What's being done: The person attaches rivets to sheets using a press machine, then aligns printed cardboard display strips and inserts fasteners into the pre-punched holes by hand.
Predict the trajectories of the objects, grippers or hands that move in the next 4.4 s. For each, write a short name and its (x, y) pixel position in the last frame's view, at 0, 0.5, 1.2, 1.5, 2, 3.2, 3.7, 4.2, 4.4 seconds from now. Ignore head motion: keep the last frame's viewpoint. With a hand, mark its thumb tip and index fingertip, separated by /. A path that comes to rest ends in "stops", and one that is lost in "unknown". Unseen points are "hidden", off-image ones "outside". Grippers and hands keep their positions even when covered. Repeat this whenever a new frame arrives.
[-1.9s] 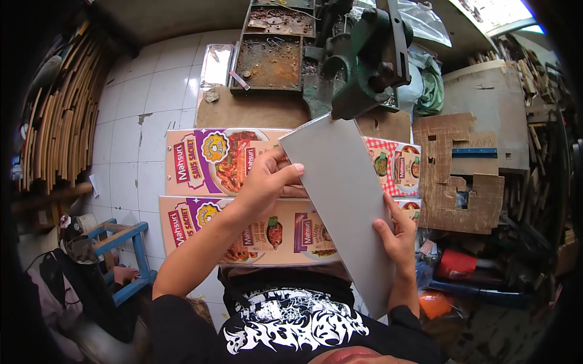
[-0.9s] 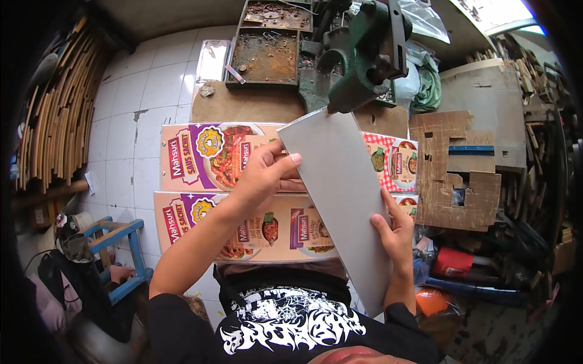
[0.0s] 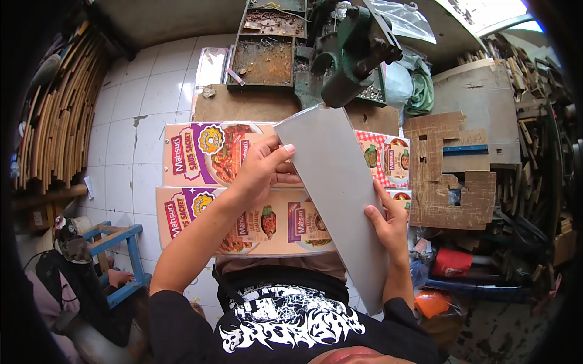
printed cardboard display strip with grey back: (339, 193) (340, 191) (339, 204) (340, 208) (341, 207) (342, 206) (350, 189) stops
left hand: (292, 147)/(300, 140) (291, 147)/(300, 141) (297, 164)/(304, 151) (301, 169)/(306, 152) (299, 168)/(308, 154) (307, 161)/(312, 151) (313, 139)/(317, 133) stops
right hand: (366, 208)/(375, 181) (367, 208)/(376, 180) (382, 197)/(384, 187) (377, 100)/(377, 98) (361, 76)/(364, 75) (364, 185)/(371, 157) (367, 162)/(374, 137) stops

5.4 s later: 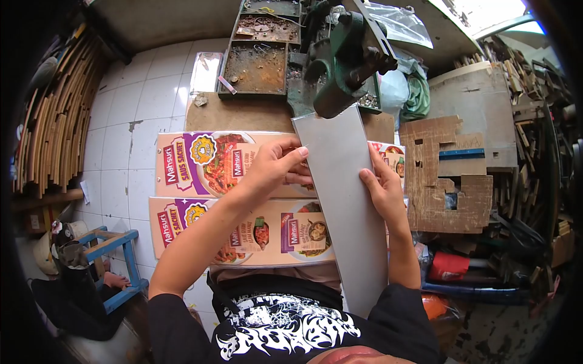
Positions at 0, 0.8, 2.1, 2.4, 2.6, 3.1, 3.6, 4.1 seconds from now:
printed cardboard display strip with grey back: (346, 202) (345, 202) (347, 203) (347, 202) (348, 204) (375, 210) (368, 246) (348, 250)
left hand: (306, 149)/(313, 151) (305, 149)/(312, 151) (304, 149)/(311, 151) (305, 149)/(311, 152) (303, 150)/(310, 151) (316, 177)/(326, 176) (319, 206)/(330, 186) (304, 219)/(313, 191)
right hand: (362, 171)/(368, 145) (361, 170)/(370, 143) (360, 171)/(366, 146) (360, 172)/(366, 146) (363, 172)/(371, 144) (394, 199)/(374, 188) (366, 241)/(328, 281) (363, 236)/(297, 260)

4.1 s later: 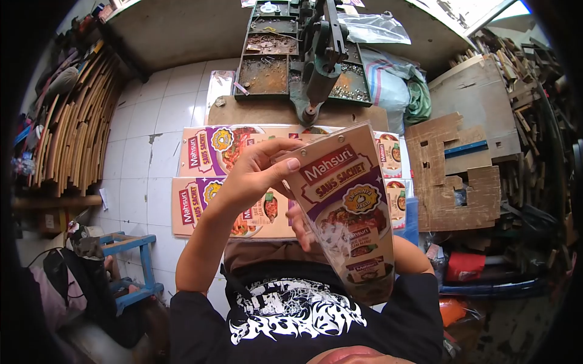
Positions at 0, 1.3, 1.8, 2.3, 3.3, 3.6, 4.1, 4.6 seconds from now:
printed cardboard display strip with grey back: (348, 218) (294, 153) stops
left hand: (297, 161)/(306, 147) (167, 166)/(147, 158) (183, 169)/(184, 168) (183, 173)/(178, 167) (184, 173)/(185, 170) (186, 171)/(172, 165) (282, 115)/(280, 111) (278, 115)/(277, 113)
right hand: (349, 181)/(295, 205) (429, 174)/(428, 165) (400, 179)/(404, 169) (399, 179)/(396, 185) (398, 172)/(397, 167) (402, 152)/(411, 140) (351, 82)/(351, 81) (334, 93)/(336, 91)

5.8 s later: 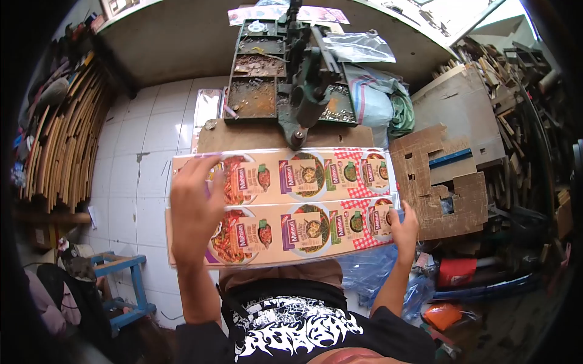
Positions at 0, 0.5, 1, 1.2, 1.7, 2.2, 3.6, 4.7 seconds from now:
printed cardboard display strip with grey back: (283, 233) (286, 231) (287, 231) (288, 230) (285, 229) (288, 231) (330, 224) (326, 204)
left hand: (218, 172)/(217, 159) (172, 231)/(164, 225) (170, 231)/(164, 224) (169, 231)/(163, 224) (168, 230)/(163, 226) (151, 238)/(148, 226) (287, 181)/(286, 169) (277, 164)/(284, 162)
right hand: (395, 210)/(404, 201) (392, 222)/(399, 216) (399, 225)/(402, 217) (403, 224)/(407, 216) (390, 221)/(393, 215) (401, 222)/(401, 213) (361, 234)/(364, 207) (352, 210)/(355, 188)

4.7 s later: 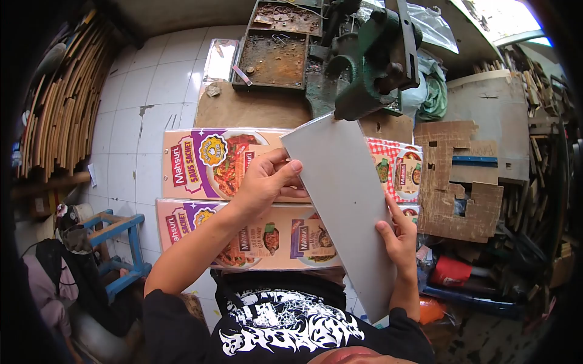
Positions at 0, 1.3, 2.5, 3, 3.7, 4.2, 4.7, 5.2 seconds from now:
printed cardboard display strip with grey back: (348, 206) (349, 206) (350, 206) (350, 205) (346, 218) (345, 234) stops
left hand: (299, 162)/(307, 155) (297, 161)/(309, 157) (299, 160)/(310, 157) (300, 160)/(311, 158) (300, 177)/(307, 162) (309, 198)/(317, 168) stops
right hand: (377, 223)/(386, 196) (379, 222)/(387, 195) (379, 221)/(388, 194) (379, 220)/(387, 194) (378, 234)/(382, 213) (401, 103)/(401, 99) (375, 99)/(373, 95) (343, 119)/(339, 110)

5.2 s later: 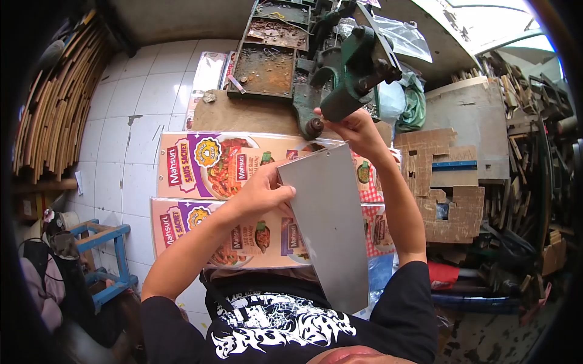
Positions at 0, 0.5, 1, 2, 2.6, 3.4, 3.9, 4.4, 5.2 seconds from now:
printed cardboard display strip with grey back: (332, 226) (334, 217) (345, 202) stops
left hand: (295, 191)/(305, 170) (303, 176)/(307, 165) (310, 156)/(315, 150) stops
right hand: (326, 123)/(323, 116) (350, 210)/(363, 179) (357, 181)/(369, 152) stops

